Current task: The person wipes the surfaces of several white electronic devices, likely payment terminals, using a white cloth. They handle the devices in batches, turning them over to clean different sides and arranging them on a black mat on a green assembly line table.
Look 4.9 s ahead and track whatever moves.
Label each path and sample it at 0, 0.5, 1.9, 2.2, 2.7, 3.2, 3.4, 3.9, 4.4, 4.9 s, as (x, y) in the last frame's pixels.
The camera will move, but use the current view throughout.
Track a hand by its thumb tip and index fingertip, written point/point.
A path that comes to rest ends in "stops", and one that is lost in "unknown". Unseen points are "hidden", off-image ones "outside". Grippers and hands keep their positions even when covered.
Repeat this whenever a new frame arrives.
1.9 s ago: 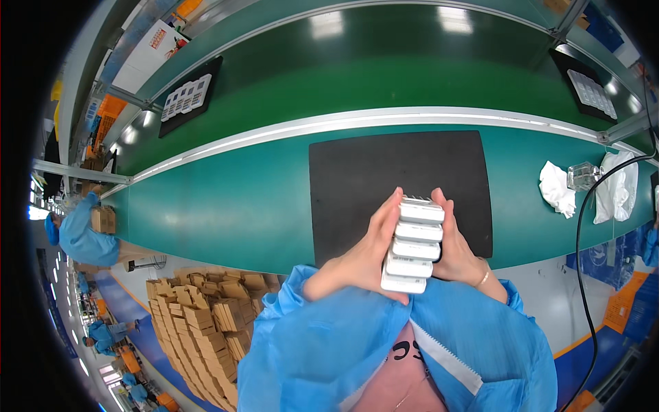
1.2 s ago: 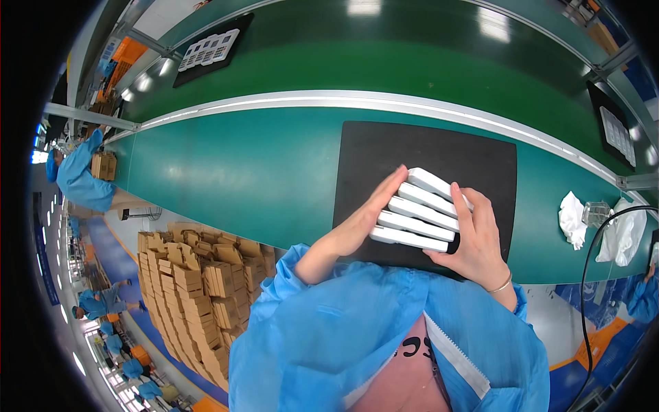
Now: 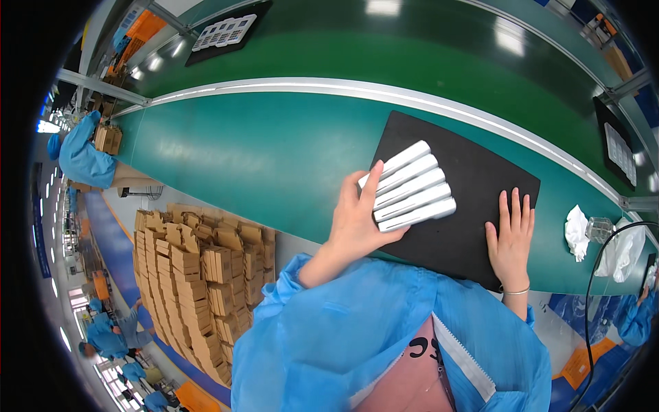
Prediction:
batch of five white payment terminals: (409, 187) (484, 211) (474, 201) (467, 191) (312, 113) (309, 26) (321, 4) stops
black mat: (453, 199) (453, 199) (453, 199) (449, 192) (322, 124) (312, 35) (320, 10) stops
left hand: (400, 227)/(376, 161) (408, 249)/(411, 164) (361, 203)/(363, 178) (358, 196)/(358, 181) (322, 195)/(308, 160) (320, 76)/(309, 69) (413, 119)/(415, 109) (399, 108)/(402, 104) (398, 105)/(402, 100) (402, 106)/(408, 101)
right hand: (490, 224)/(504, 194) (452, 266)/(496, 198) (522, 259)/(525, 240) (510, 255)/(516, 232) (441, 218)/(436, 189) (435, 215)/(431, 188) (431, 214)/(428, 188) (544, 203)/(559, 202) (571, 215)/(591, 219) (566, 146)/(579, 149)

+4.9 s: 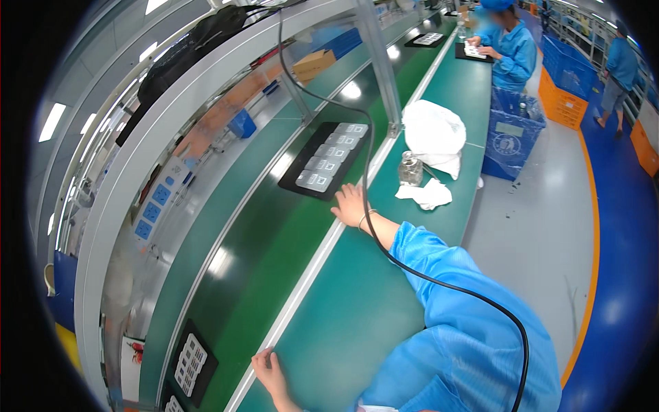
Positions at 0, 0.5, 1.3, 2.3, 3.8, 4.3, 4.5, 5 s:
batch of five white payment terminals: (332, 157) (324, 164) (318, 200) (325, 351) (334, 367) (338, 365) (336, 366) (318, 369)
black mat: (324, 160) (318, 168) (310, 206) (318, 342) (329, 361) stops
left hand: (273, 356)/(271, 350) (269, 361)/(268, 357) (266, 353)/(268, 351) (347, 393)/(301, 388) outside outside outside outside
right hand: (333, 212)/(338, 193) (316, 214)/(324, 188) (327, 248)/(328, 244) (398, 332)/(367, 284) (383, 292)/(363, 288) (381, 287)/(364, 282) (380, 288)/(363, 283) (373, 302)/(353, 298)

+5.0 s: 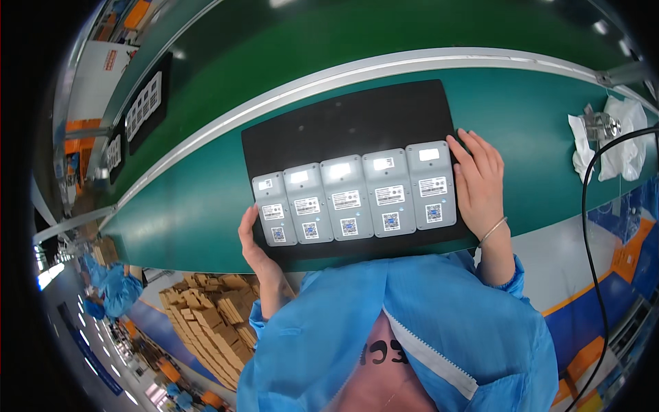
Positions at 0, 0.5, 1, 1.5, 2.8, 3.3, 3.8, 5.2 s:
batch of five white payment terminals: (346, 198) (357, 189) (380, 182) (379, 169) (369, 206) (346, 171) (355, 191) (366, 168)
left hand: (248, 247)/(247, 207) (302, 251)/(274, 199) (350, 238)/(330, 189) (382, 244)/(346, 179) (353, 286)/(309, 177) (242, 190)/(283, 143) (330, 259)/(295, 182) (310, 230)/(298, 160)
right hand: (465, 166)/(453, 138) (430, 233)/(428, 178) (394, 237)/(396, 175) (364, 212)/(395, 141) (364, 230)/(349, 165) (365, 232)/(355, 140) (341, 247)/(297, 181) (423, 234)/(424, 157)

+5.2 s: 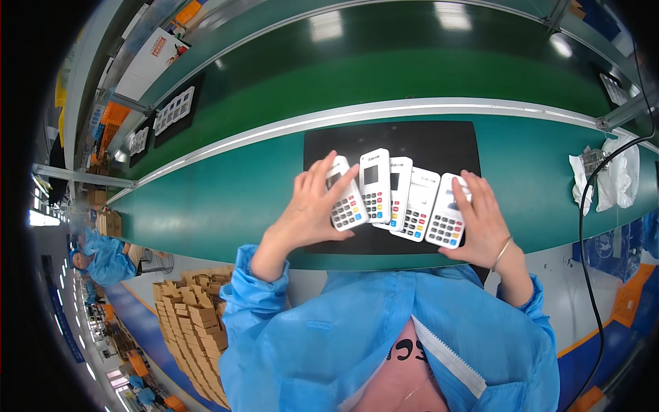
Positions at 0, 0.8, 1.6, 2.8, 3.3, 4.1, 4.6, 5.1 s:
batch of five white payment terminals: (397, 196) (391, 191) (388, 183) (281, 63) stops
black mat: (393, 191) (393, 191) (388, 184) (285, 66) stops
left hand: (346, 234)/(354, 167) (341, 225)/(330, 166) (345, 229)/(311, 191) (336, 197)/(336, 195) (312, 116)/(300, 111) (311, 108)/(295, 101) (289, 125)/(281, 115) (277, 126)/(280, 123)
right hand: (445, 249)/(455, 180) (446, 242)/(451, 188) (461, 249)/(492, 199) (330, 184)/(329, 179) (344, 171)/(330, 155) (344, 171)/(333, 159) (343, 180)/(337, 166) (326, 183)/(326, 173)

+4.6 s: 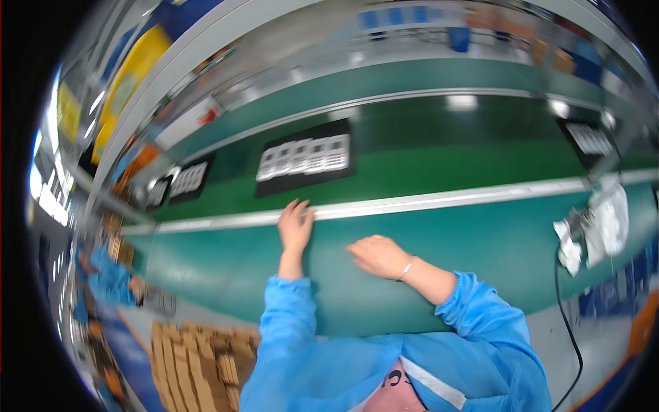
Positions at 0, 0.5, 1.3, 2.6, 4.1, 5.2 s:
batch of five white payment terminals: (589, 138) (589, 138) (589, 138) (570, 127) (392, 271) (389, 270)
black mat: (586, 142) (586, 142) (586, 142) (566, 133) (393, 274) (389, 275)
left hand: (311, 212)/(304, 202) (301, 212)/(303, 209) (325, 237)/(317, 218) (330, 235)/(326, 217) (357, 317)/(327, 276) (356, 319)/(324, 283)
right hand: (356, 263)/(351, 251) (341, 264)/(342, 256) (563, 152)/(567, 170) (543, 126)/(538, 122) (437, 313)/(469, 269) (480, 282)/(476, 267)

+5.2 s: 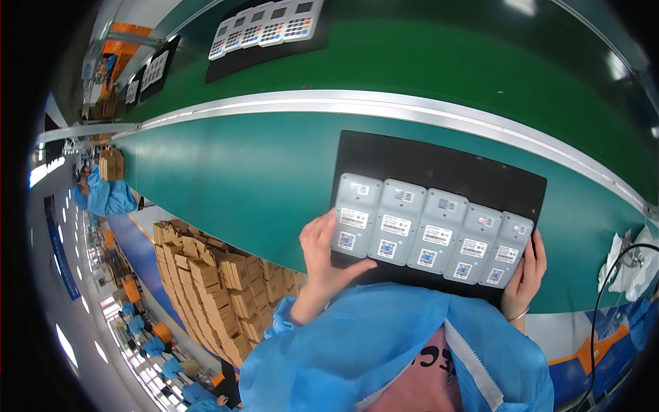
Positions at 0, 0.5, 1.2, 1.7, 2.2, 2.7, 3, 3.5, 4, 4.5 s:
batch of five white payment terminals: (437, 232) (441, 232) (421, 221) (433, 238) (440, 231) (426, 228) (439, 236) (459, 206) (441, 286) (437, 286)
left hand: (370, 259)/(334, 215) (316, 254)/(324, 211) (313, 243)/(311, 196) (360, 250)/(350, 189) (409, 259)/(411, 205) (421, 260)/(412, 198) (449, 272)/(458, 232) (439, 230)/(428, 175) (428, 321)/(436, 255) (420, 329)/(423, 255)
right hand: (524, 261)/(527, 238) (531, 257)/(533, 236) (517, 255)/(529, 230) (466, 288)/(499, 240) (450, 269)/(486, 222) (478, 233)/(498, 181) (477, 246)/(473, 182) (493, 197)/(484, 163) (457, 284)/(496, 210) (428, 267)/(479, 229)

